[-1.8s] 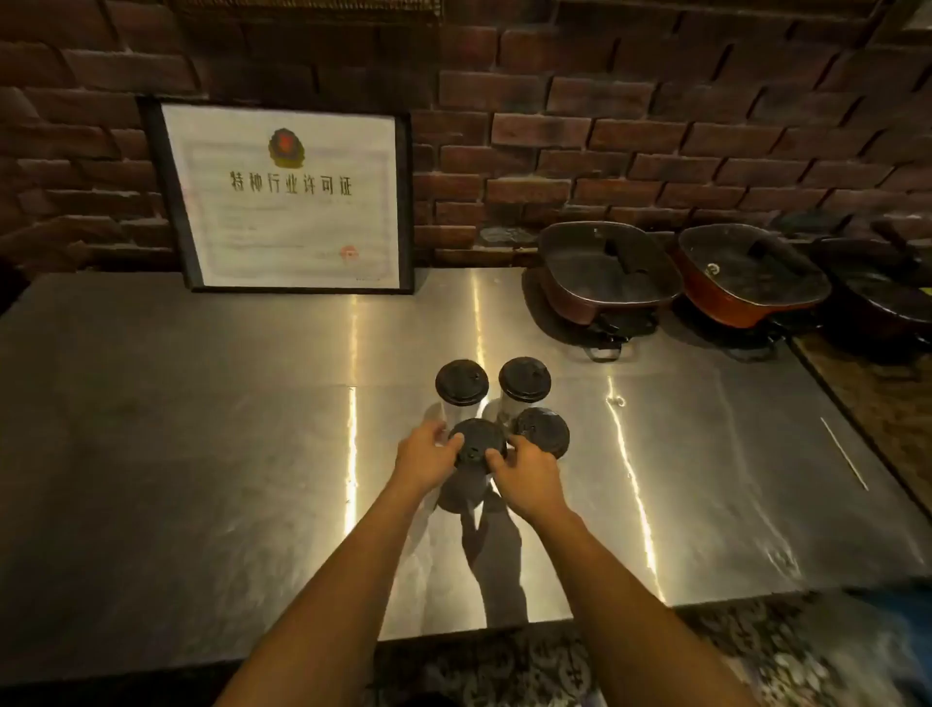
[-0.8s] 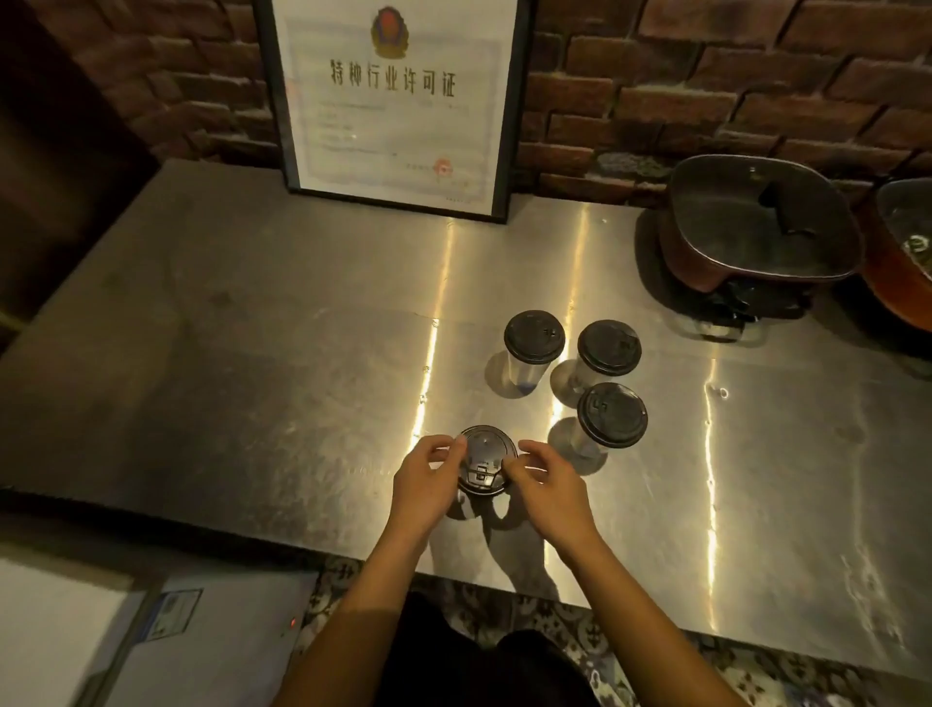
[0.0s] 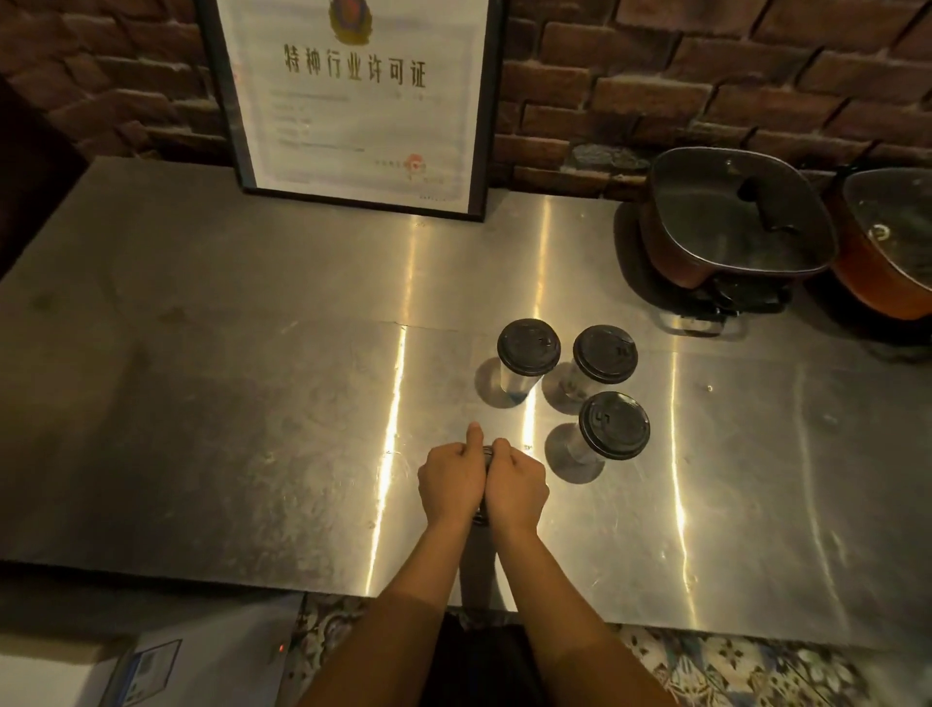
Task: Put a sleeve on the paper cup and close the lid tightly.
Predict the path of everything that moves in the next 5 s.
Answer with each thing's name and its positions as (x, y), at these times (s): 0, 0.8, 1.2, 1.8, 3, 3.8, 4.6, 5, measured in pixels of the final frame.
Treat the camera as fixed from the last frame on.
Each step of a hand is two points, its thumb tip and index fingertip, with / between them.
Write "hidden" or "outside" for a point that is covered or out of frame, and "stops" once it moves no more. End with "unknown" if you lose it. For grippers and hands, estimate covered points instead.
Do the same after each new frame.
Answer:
white paper cup with black lid: (485, 481) (479, 492) (475, 491) (476, 491) hidden (475, 472) (470, 472) (474, 456)
left hand: (471, 422)/(488, 465) (538, 441)/(503, 421) (471, 416)/(471, 441) (466, 420)/(483, 453) (443, 443)/(457, 454) (413, 443)/(422, 446) (399, 446)/(410, 415) (404, 428)/(417, 404)
right hand: (503, 443)/(478, 459) (523, 465)/(497, 470) (493, 425)/(469, 447) (491, 437)/(467, 458) (429, 492)/(440, 458) (512, 421)/(498, 425) (525, 433)/(509, 407) (532, 418)/(517, 394)

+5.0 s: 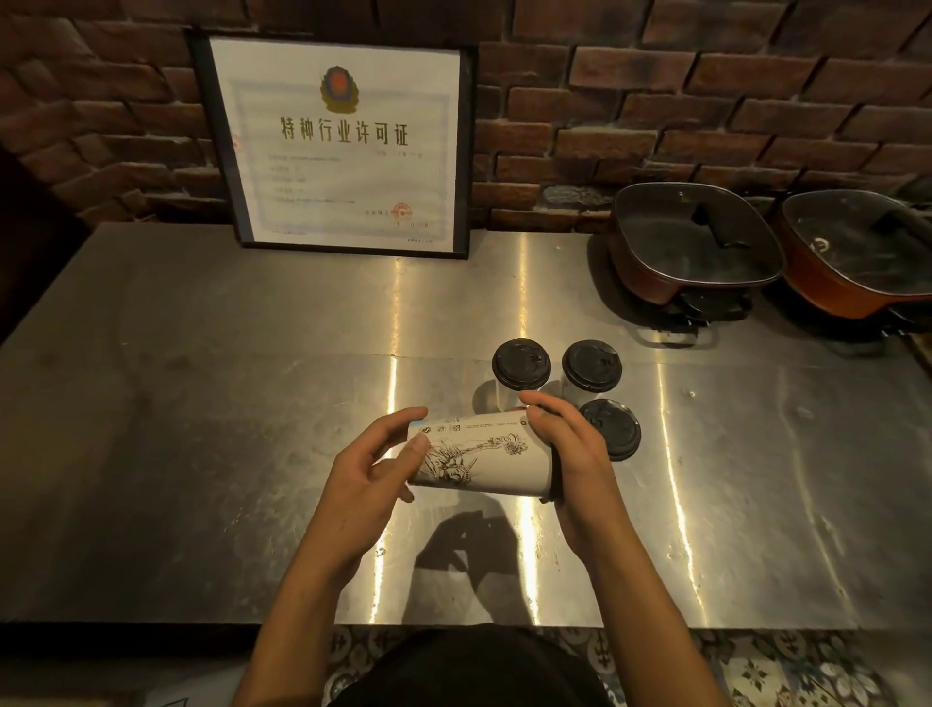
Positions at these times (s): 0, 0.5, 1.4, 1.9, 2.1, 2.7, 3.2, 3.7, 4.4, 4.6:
white paper cup with black lid: (484, 453) (476, 449) (476, 459) (482, 461) (487, 462) (509, 470) (583, 457) (570, 486) (421, 441) (363, 423)
left hand: (418, 433)/(427, 412) (415, 421)/(427, 413) (404, 433)/(421, 420) (410, 442)/(425, 422) (422, 450)/(429, 422) (446, 465)/(442, 419) (646, 464)/(623, 402) (528, 494)/(544, 442) (374, 444)/(382, 432) (326, 432)/(327, 430)
right hand: (533, 412)/(517, 395) (525, 409)/(513, 390) (524, 420)/(514, 396) (533, 423)/(523, 400) (541, 426)/(529, 401) (565, 437)/(543, 415) (577, 451)/(518, 450) (622, 467)/(587, 453) (390, 483)/(433, 391) (335, 466)/(371, 377)

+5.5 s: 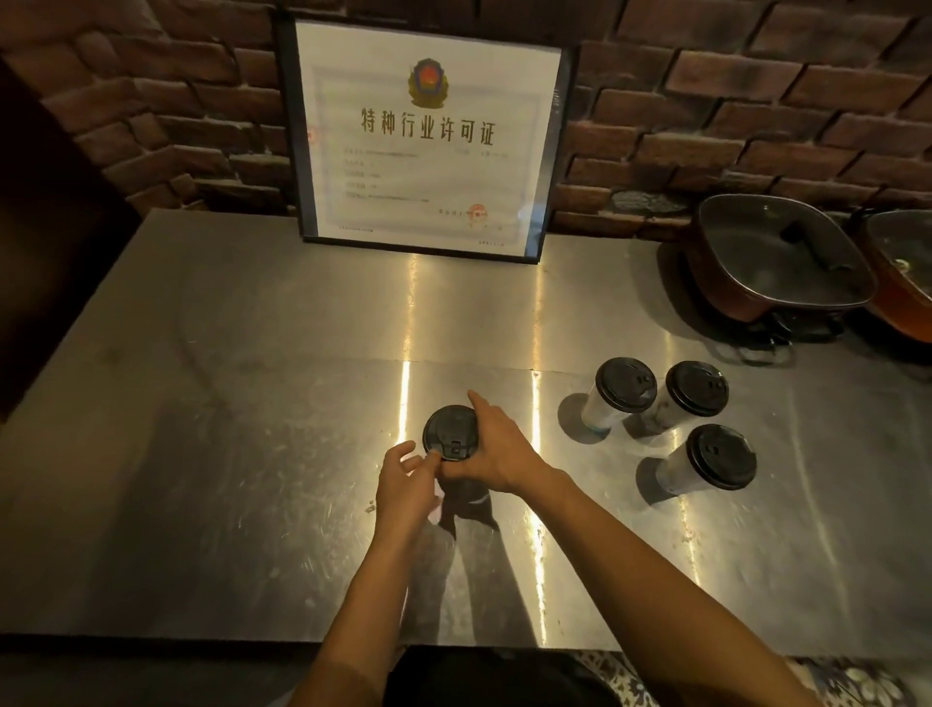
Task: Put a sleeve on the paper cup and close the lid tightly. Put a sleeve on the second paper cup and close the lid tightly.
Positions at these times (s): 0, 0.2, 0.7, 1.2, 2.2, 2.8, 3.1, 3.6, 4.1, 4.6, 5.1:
white paper cup with black lid: (709, 462) (709, 462) (709, 462) (646, 486) (603, 518) (596, 522) (602, 511) (598, 526) (595, 518) (574, 515) (586, 499)
left hand: (434, 449)/(413, 439) (441, 426)/(420, 407) (705, 448)/(691, 433) (634, 458)/(637, 479) (595, 455)/(610, 487) (638, 458)/(630, 498) (639, 430)/(624, 431) (592, 459)/(607, 471) (582, 450)/(605, 459) (564, 465)/(574, 471) (557, 471)/(551, 472)
right hand: (430, 469)/(467, 391) (478, 441)/(516, 380) (754, 453)/(777, 448) (681, 457)/(666, 455) (625, 467)/(606, 493) (644, 477)/(618, 481) (658, 469)/(633, 478) (611, 467)/(589, 478) (608, 458)/(607, 453) (566, 527)/(554, 484) (618, 450)/(618, 455)

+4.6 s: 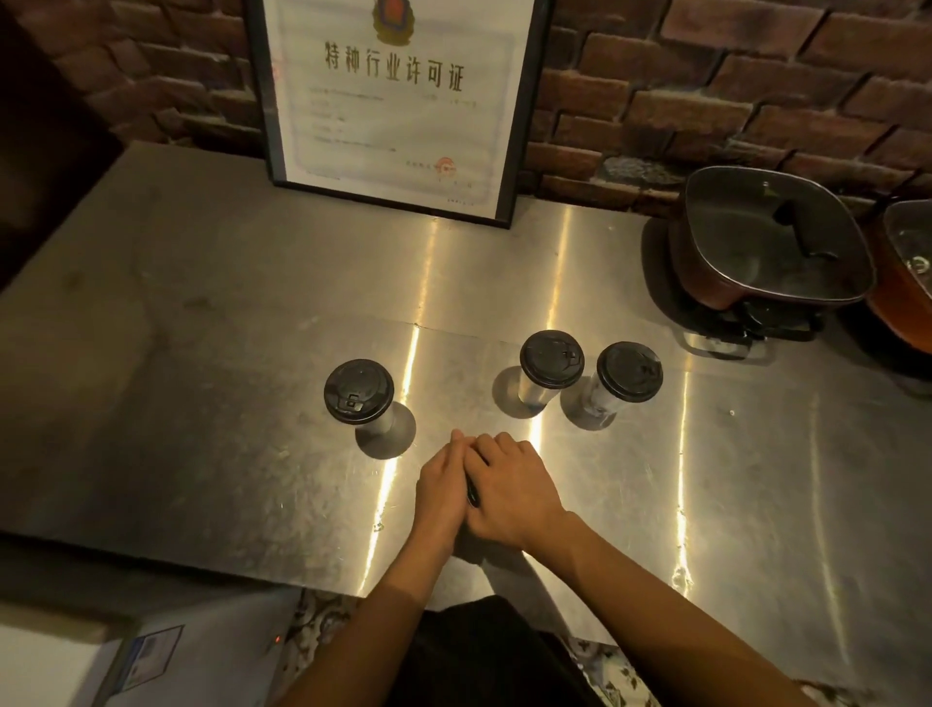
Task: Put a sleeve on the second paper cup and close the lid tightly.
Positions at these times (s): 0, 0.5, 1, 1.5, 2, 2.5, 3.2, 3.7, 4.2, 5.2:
white paper cup with black lid: (475, 485) (487, 472) (514, 436) (515, 429) (520, 422) (524, 433) (531, 428) (530, 424) (538, 423) (596, 450)
left hand: (456, 432)/(475, 441) (448, 437)/(450, 438) (456, 384)/(466, 408) (455, 385)/(467, 388) (464, 399)/(472, 370) (467, 394)/(477, 381) (478, 426)/(478, 377) (467, 400)/(473, 374) (478, 401)/(484, 374) (645, 470)/(649, 409)
right hand: (450, 494)/(455, 452) (513, 423)/(514, 428) (565, 389)/(545, 404) (579, 385)/(555, 383) (581, 386)/(558, 372) (591, 396)/(569, 382) (603, 394)/(579, 380) (598, 391)/(583, 371) (608, 390)/(595, 372) (590, 442)/(542, 423)

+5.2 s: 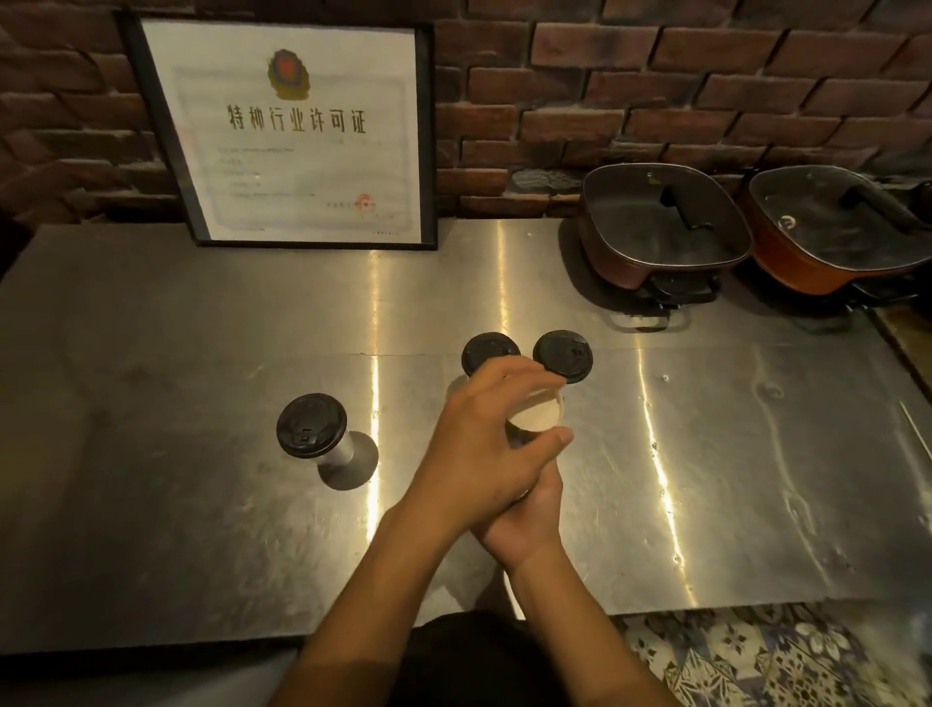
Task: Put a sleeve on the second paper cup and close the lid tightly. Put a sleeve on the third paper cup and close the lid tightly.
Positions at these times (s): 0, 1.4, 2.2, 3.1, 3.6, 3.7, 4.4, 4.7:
white paper cup with black lid: (532, 426) (299, 515) stops
white paper cup with black lid: (489, 353) (489, 353) (489, 353) (481, 375) (468, 475) (470, 472) (478, 482) (478, 486)
left hand: (568, 429)/(562, 377) (253, 514)/(253, 507) (228, 444)/(229, 436) (459, 365)/(450, 362) (440, 453)/(448, 435) (442, 449)/(443, 431) (456, 422)/(477, 447) (452, 427)/(480, 452)
right hand: (527, 421)/(481, 412) (269, 570)/(298, 472) (329, 511)/(360, 435) (462, 395)/(495, 327) (472, 472)/(491, 448) (474, 469)/(494, 443) (482, 430)/(468, 441) (483, 436)/(470, 443)

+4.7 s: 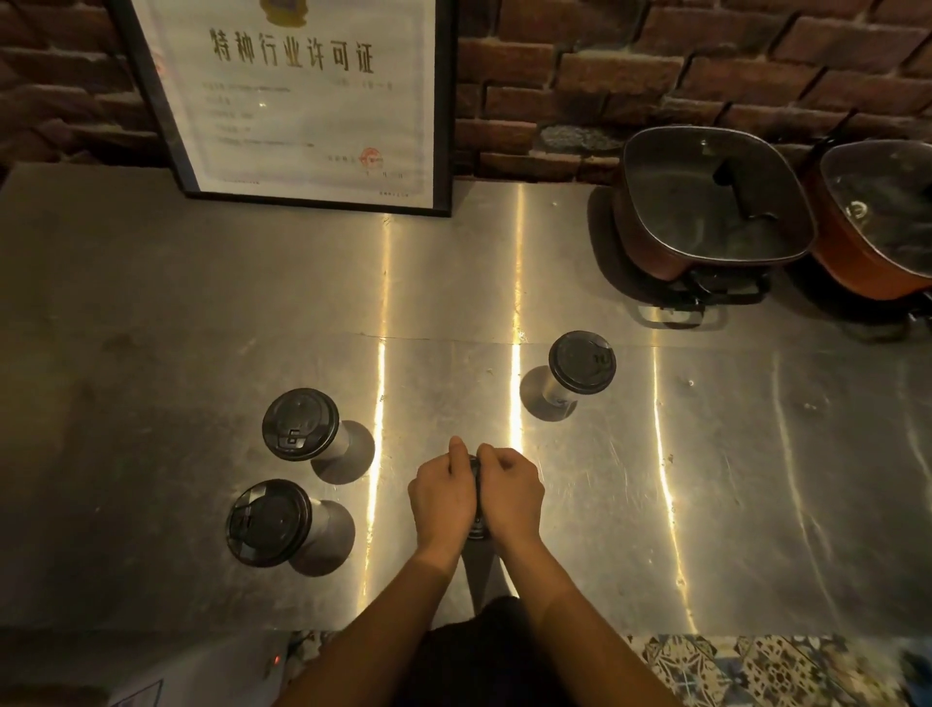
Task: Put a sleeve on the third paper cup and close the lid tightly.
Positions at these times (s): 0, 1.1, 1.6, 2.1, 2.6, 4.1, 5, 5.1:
white paper cup with black lid: (478, 499) (473, 495) (470, 502) (443, 502) (435, 502) (466, 468) stops
left hand: (453, 438)/(482, 465) (457, 438)/(461, 443) (448, 439)/(467, 464) (405, 432)/(440, 436) (401, 458)/(441, 478) (408, 476)/(405, 422) (411, 455)/(418, 428) (415, 464)/(418, 433)
right hand: (486, 447)/(472, 455) (476, 440)/(460, 444) (474, 447)/(458, 469) (409, 530)/(413, 460) (416, 513)/(426, 475) (508, 431)/(511, 403) (515, 436)/(516, 397) (512, 431)/(518, 397)

